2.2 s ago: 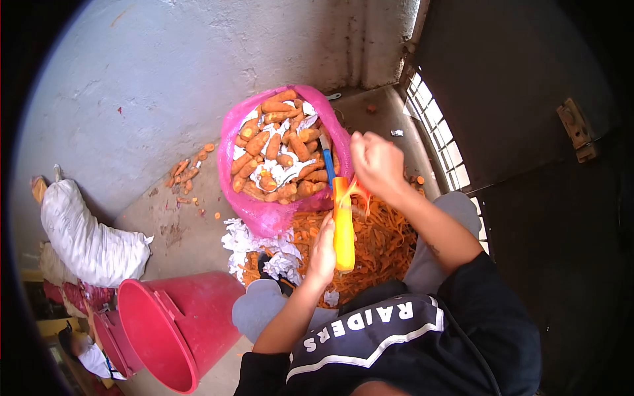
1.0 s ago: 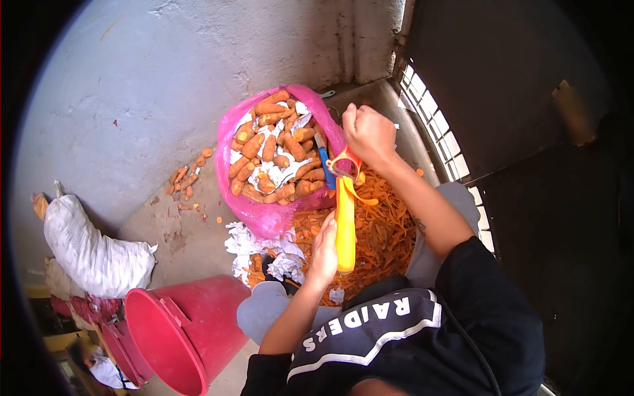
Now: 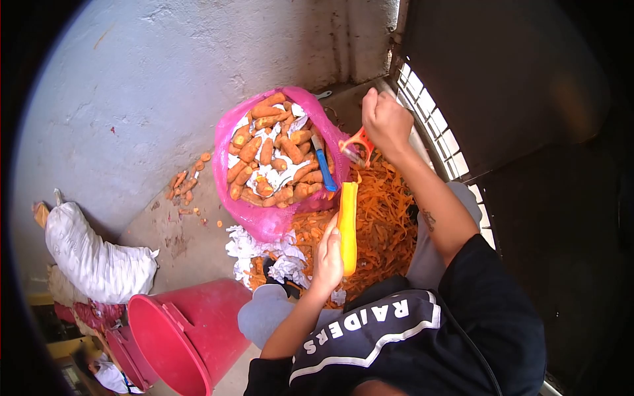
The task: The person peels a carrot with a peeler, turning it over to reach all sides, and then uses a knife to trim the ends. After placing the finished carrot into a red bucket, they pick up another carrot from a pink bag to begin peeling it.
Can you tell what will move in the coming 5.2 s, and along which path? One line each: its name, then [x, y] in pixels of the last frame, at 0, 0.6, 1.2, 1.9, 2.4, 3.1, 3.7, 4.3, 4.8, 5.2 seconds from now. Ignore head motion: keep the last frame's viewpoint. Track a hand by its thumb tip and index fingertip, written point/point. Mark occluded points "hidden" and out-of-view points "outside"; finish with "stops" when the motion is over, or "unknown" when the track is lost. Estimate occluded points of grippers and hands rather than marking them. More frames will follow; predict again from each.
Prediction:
long peeled carrot: [348, 228] [344, 226] [338, 226] [340, 227] [301, 215] [272, 195] [272, 193] [292, 209] [300, 220] [297, 219]
orange Y-shaped peeler: [359, 145] [364, 136] [345, 203] [345, 160] [320, 153] [299, 171] stops
blue-handled knife: [322, 160] [322, 160] [322, 160] [322, 160] [322, 160] [322, 160] [313, 154] [326, 197] [340, 205] [332, 206]
left hand: [335, 230]/[342, 213] [331, 227]/[337, 211] [320, 216]/[351, 217] [324, 217]/[354, 216] [297, 208]/[295, 203] [268, 195]/[269, 191] [255, 195]/[271, 190] [271, 222]/[287, 212] [309, 228]/[296, 217] [300, 228]/[289, 215]
right hand: [368, 93]/[370, 113] [377, 86]/[378, 108] [338, 146]/[345, 163] [353, 106]/[358, 126] [326, 136]/[323, 148] [312, 148]/[321, 143] [318, 154]/[320, 146] [306, 194]/[305, 192] [328, 200]/[327, 195] [330, 210]/[334, 206]

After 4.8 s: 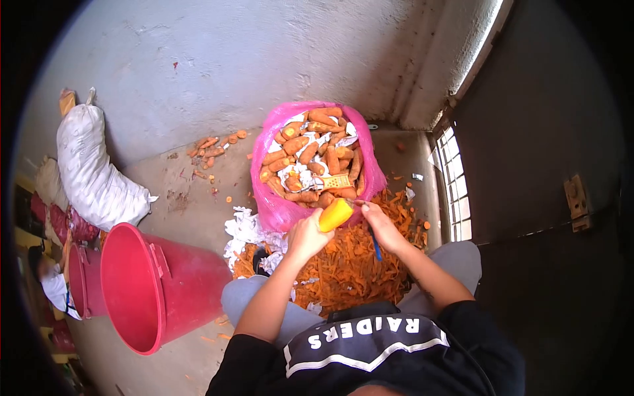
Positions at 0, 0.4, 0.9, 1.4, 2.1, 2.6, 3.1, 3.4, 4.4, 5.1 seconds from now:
long peeled carrot: [327, 220] [323, 219] [328, 220] [325, 222] [323, 220] [327, 224] [324, 230] [309, 229] [253, 220] hidden
blue-handled knife: [369, 220] [362, 218] [351, 219] [352, 221] [347, 220] [348, 218] [348, 237] [353, 218] [303, 187] [285, 216]
left hand: [333, 229]/[325, 216] [323, 227]/[317, 212] [331, 226]/[327, 206] [321, 229]/[321, 215] [318, 227]/[320, 211] [328, 231]/[325, 218] [331, 245]/[333, 229] [319, 244]/[321, 229] [265, 224]/[256, 212] [164, 243]/[149, 239]
right hand: [360, 211]/[358, 207] [359, 220]/[362, 219] [351, 223]/[353, 227] [353, 227]/[355, 232] [349, 227]/[351, 233] [350, 224]/[351, 229] [349, 240]/[353, 247] [351, 219]/[352, 226] [307, 191]/[303, 180] [280, 222]/[286, 219]

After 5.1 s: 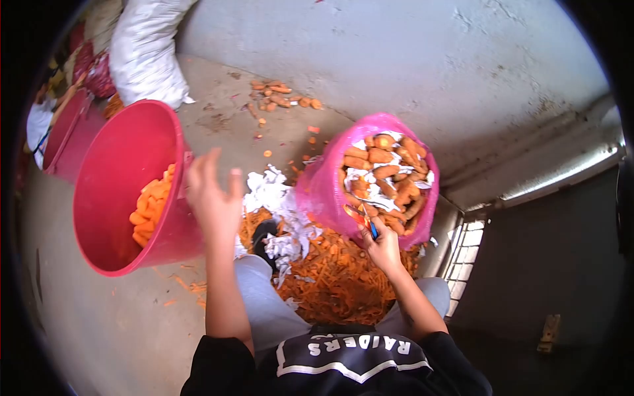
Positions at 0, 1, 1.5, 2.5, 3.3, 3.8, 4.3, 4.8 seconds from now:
orange Y-shaped peeler: hidden [433, 213] [426, 208] [409, 209] stops
blue-handled knife: [371, 226] [432, 230] [425, 226] [388, 248] [384, 245] [385, 239] [377, 209] [383, 213]
short carrot: [404, 193] [404, 193] [401, 182] [385, 235] [384, 234] [383, 222] [366, 212] [372, 211]
left hand: [235, 171]/[217, 151] [413, 199]/[408, 183] [412, 180]/[399, 179] [385, 239]/[383, 229] [385, 236]/[384, 227] [395, 231]/[388, 222] [367, 190]/[375, 207] [371, 192]/[379, 206]
right hand: [362, 228]/[367, 227] [435, 217]/[433, 216] [431, 212]/[428, 212] [412, 246]/[401, 252] [405, 245]/[395, 248] [400, 240]/[399, 241] [395, 217]/[396, 201] [394, 215]/[401, 208]

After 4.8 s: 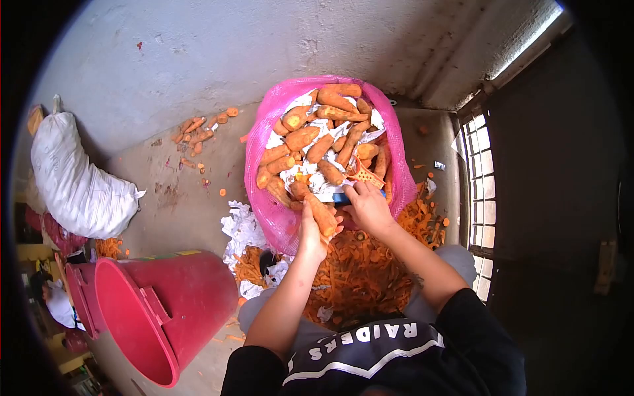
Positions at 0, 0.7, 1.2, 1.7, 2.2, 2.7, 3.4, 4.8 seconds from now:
orange Y-shaped peeler: [366, 176] [371, 164] [392, 214] [397, 231] [403, 253] [403, 277] stops
short carrot: [321, 215] [326, 217] [329, 227] [360, 235] [392, 256] [400, 275] [402, 278] [396, 277]
left hand: [303, 201]/[326, 206] [312, 198]/[333, 205] [314, 207]/[334, 209] [349, 215]/[367, 218] [381, 236]/[399, 237] [393, 254]/[411, 252] [393, 260]/[411, 254] [386, 263]/[402, 258]
right hand: [347, 207]/[350, 194] [381, 170]/[385, 166] [398, 217]/[396, 213] [410, 234]/[401, 231] [419, 238]/[423, 232] [418, 244]/[418, 247] [423, 243]/[422, 251] [426, 249]/[425, 257]

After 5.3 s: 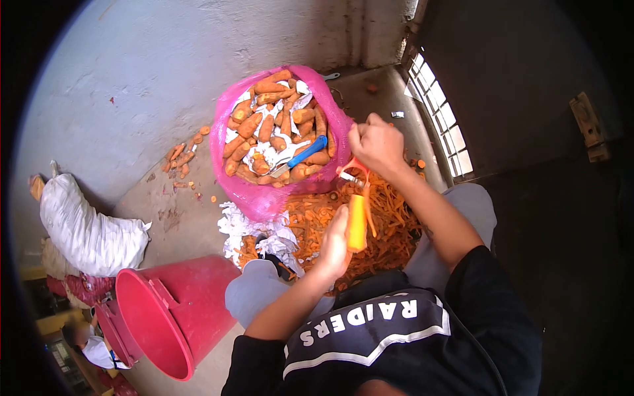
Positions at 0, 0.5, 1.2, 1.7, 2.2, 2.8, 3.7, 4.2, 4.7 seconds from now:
orange Y-shaped peeler: [355, 171] [342, 196] [339, 208] [337, 206] [337, 207] [349, 159] [342, 185] [344, 190] [337, 205]
short carrot: [357, 223] [330, 205] [331, 202] [331, 203] [331, 207] [331, 212] [344, 216] [319, 204] [328, 200]
left hand: [339, 206]/[356, 203] [313, 191]/[331, 188] [313, 190]/[328, 183] [315, 190]/[330, 185] [316, 193]/[332, 192] [314, 195]/[338, 193] [330, 202]/[346, 202] [305, 190]/[323, 186] [312, 189]/[327, 181]
right hand: [356, 126]/[364, 140] [334, 150]/[339, 165] [327, 162]/[339, 176] [325, 162]/[333, 173] [328, 158]/[338, 170] [349, 116]/[358, 134] [336, 140]/[346, 154] [325, 151]/[344, 162] [324, 159]/[333, 171]

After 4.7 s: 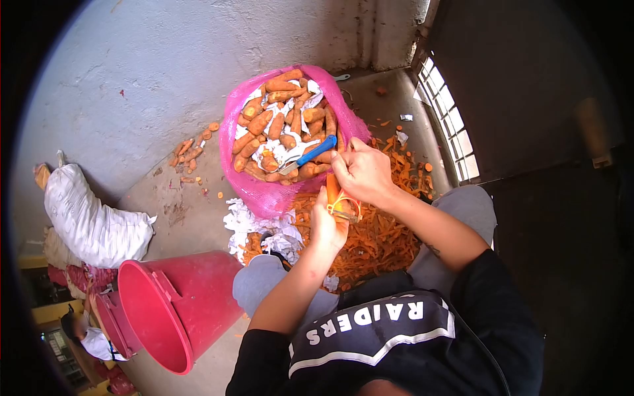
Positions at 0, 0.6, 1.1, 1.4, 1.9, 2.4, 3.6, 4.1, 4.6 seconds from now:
orange Y-shaped peeler: [346, 203] [345, 196] [356, 180] [342, 206] [341, 207] [359, 164] [351, 172] [345, 196] [343, 209]
short carrot: [337, 198] [343, 206] [329, 201] [331, 198] [336, 200] [331, 208] [345, 213] [330, 204] [334, 202]
left hand: [321, 187]/[336, 179] [329, 193]/[344, 189] [312, 185]/[335, 183] [316, 187]/[332, 179] [320, 186]/[335, 181] [313, 189]/[337, 191] [328, 195]/[353, 196] [313, 188]/[330, 188] [316, 184]/[331, 175]
right hand: [335, 157]/[343, 170] [338, 152]/[346, 163] [351, 130]/[360, 150] [332, 160]/[338, 170] [331, 159]/[341, 170] [363, 118]/[365, 136] [354, 127]/[362, 141] [337, 143]/[346, 163] [334, 155]/[343, 173]

